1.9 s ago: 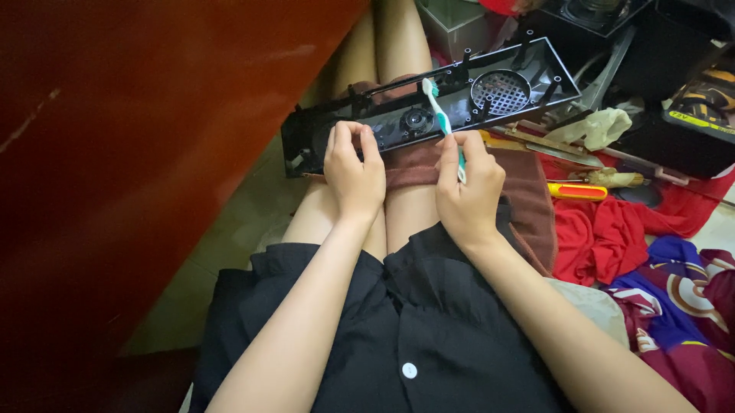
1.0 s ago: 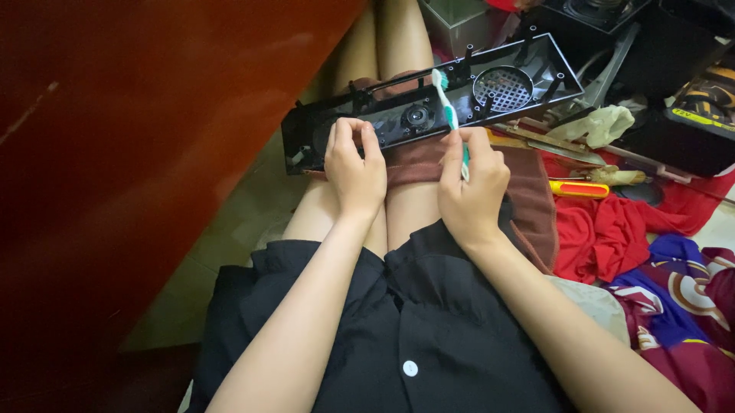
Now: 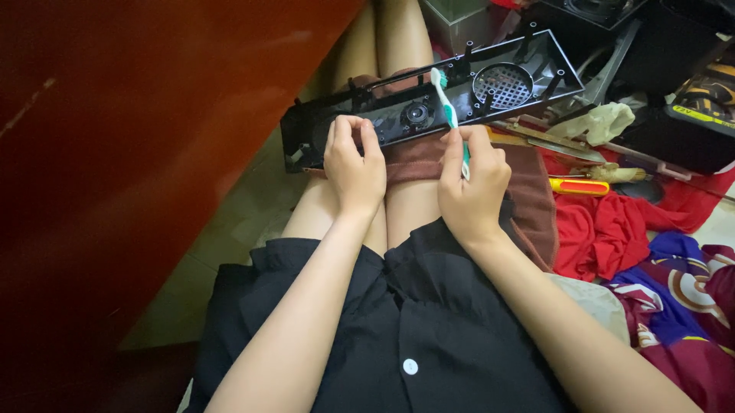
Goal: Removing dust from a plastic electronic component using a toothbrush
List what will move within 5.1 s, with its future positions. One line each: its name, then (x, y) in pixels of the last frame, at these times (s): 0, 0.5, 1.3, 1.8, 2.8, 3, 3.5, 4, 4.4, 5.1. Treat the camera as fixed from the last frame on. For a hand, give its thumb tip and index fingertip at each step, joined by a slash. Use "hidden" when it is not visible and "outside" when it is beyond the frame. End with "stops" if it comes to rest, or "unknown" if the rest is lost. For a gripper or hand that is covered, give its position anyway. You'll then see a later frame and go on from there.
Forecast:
white and teal toothbrush: (452, 118) (454, 120) (457, 122) (440, 128) (511, 91) (517, 83) (538, 111) (622, 48) (578, 15) outside
long black plastic speaker panel: (423, 109) (424, 111) (426, 112) (423, 115) (456, 139) (464, 146) (452, 122) (527, 92) (510, 69) (599, 54)
brown towel: (518, 184) (518, 184) (518, 184) (518, 184) (518, 184) (518, 184) (518, 184) (459, 155) (511, 158) outside
left hand: (367, 122)/(369, 129) (367, 124)/(368, 131) (368, 126)/(371, 131) (366, 122)/(368, 130) (426, 116)/(420, 130) (426, 116)/(424, 129) (440, 128)/(436, 111) (391, 184)/(391, 134) (428, 189)/(446, 192) (541, 214)/(551, 202)
right hand: (457, 134)/(443, 144) (462, 133)/(448, 144) (461, 134)/(448, 146) (437, 142)/(433, 149) (451, 164)/(485, 185) (455, 168)/(491, 164) (472, 149)/(489, 166) (537, 123)/(551, 145) (525, 91)/(533, 108) (623, 82)/(583, 91)

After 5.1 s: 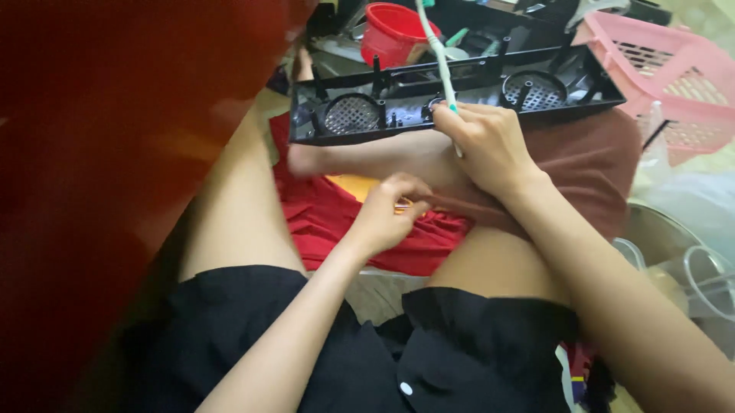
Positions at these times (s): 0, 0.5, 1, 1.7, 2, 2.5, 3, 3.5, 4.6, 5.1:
white and teal toothbrush: (444, 72) (426, 69) (425, 87) (458, 88) (451, 90) (465, 84) (475, 83) (484, 78) (392, 111) (342, 129)
long black plastic speaker panel: (442, 103) (427, 103) (414, 119) (428, 117) (423, 117) (429, 112) (438, 112) (446, 107) (378, 143) (340, 151)
brown towel: (563, 172) (577, 164) (541, 189) (465, 259) (452, 257) (460, 248) (467, 247) (469, 246) (409, 237) (409, 237)
left hand: (425, 207)/(430, 198) (444, 189)/(451, 194) (443, 225)/(439, 215) (332, 262)/(332, 264) (343, 252)/(325, 259) (440, 256)/(413, 237) (416, 208)/(418, 190) (416, 235)/(417, 229) (319, 201)/(309, 201) (216, 192)/(192, 160)
right hand: (456, 119)/(438, 124) (442, 128)/(430, 125) (432, 143)/(426, 143) (438, 145)/(434, 150) (441, 144)/(438, 150) (447, 141)/(444, 145) (455, 134)/(455, 143) (462, 132)/(463, 143) (398, 161)/(393, 163) (357, 162)/(348, 170)

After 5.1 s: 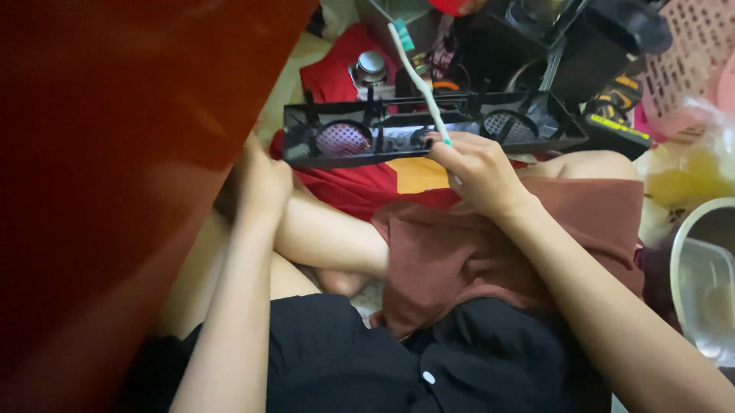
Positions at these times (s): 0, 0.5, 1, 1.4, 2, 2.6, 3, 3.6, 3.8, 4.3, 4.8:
white and teal toothbrush: (431, 102) (385, 121) (391, 121) (389, 139) (489, 124) (507, 116) (507, 119) (511, 125) (519, 124) (510, 140) (502, 145)
long black plastic speaker panel: (425, 131) (386, 143) (399, 147) (397, 152) (405, 146) (393, 147) (378, 141) (383, 146) stops
left hand: (279, 161)/(254, 123) (275, 176)/(247, 123) (302, 194)/(265, 144) (313, 200)/(275, 156) (368, 186)/(343, 106) (369, 177)/(371, 102) (356, 170)/(352, 95) (359, 181)/(359, 105) (360, 183)/(358, 108) (362, 187)/(357, 113) (362, 188)/(357, 115)
right hand: (444, 147)/(431, 156) (403, 157)/(390, 165) (413, 165)/(394, 161) (406, 182)/(398, 181) (525, 107)/(489, 123) (555, 109)/(521, 116) (559, 111)/(526, 114) (602, 81)/(523, 106) (599, 79)/(551, 116) (516, 128)/(525, 134) (515, 125)/(526, 128)

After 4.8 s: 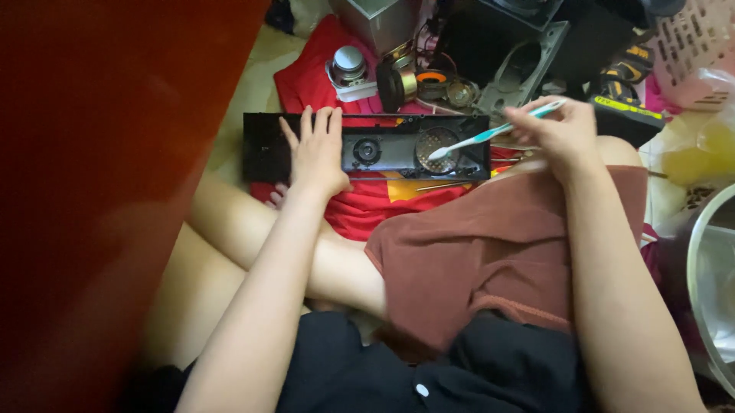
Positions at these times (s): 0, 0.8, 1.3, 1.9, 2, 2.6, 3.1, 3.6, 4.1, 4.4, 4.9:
left hand: (349, 190)/(335, 111) (371, 190)/(329, 107) stops
right hand: (508, 110)/(520, 111) (539, 93)/(536, 97) (569, 80)/(535, 98) (589, 76)/(533, 102) (594, 78)/(539, 99) (587, 76)/(534, 100) (580, 76)/(529, 102) (590, 76)/(537, 99) (591, 73)/(536, 101) (593, 69)/(545, 104) (588, 71)/(553, 113)

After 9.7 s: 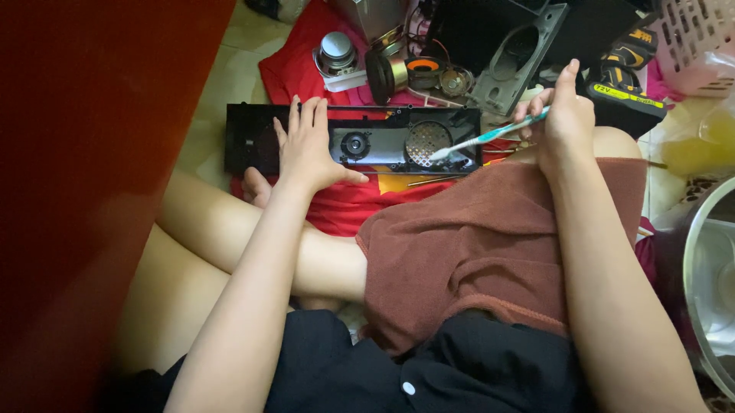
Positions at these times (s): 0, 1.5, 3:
white and teal toothbrush: (500, 133) (536, 123) (511, 113)
right hand: (580, 62)/(541, 107) (629, 61)/(581, 108) (586, 55)/(550, 101)

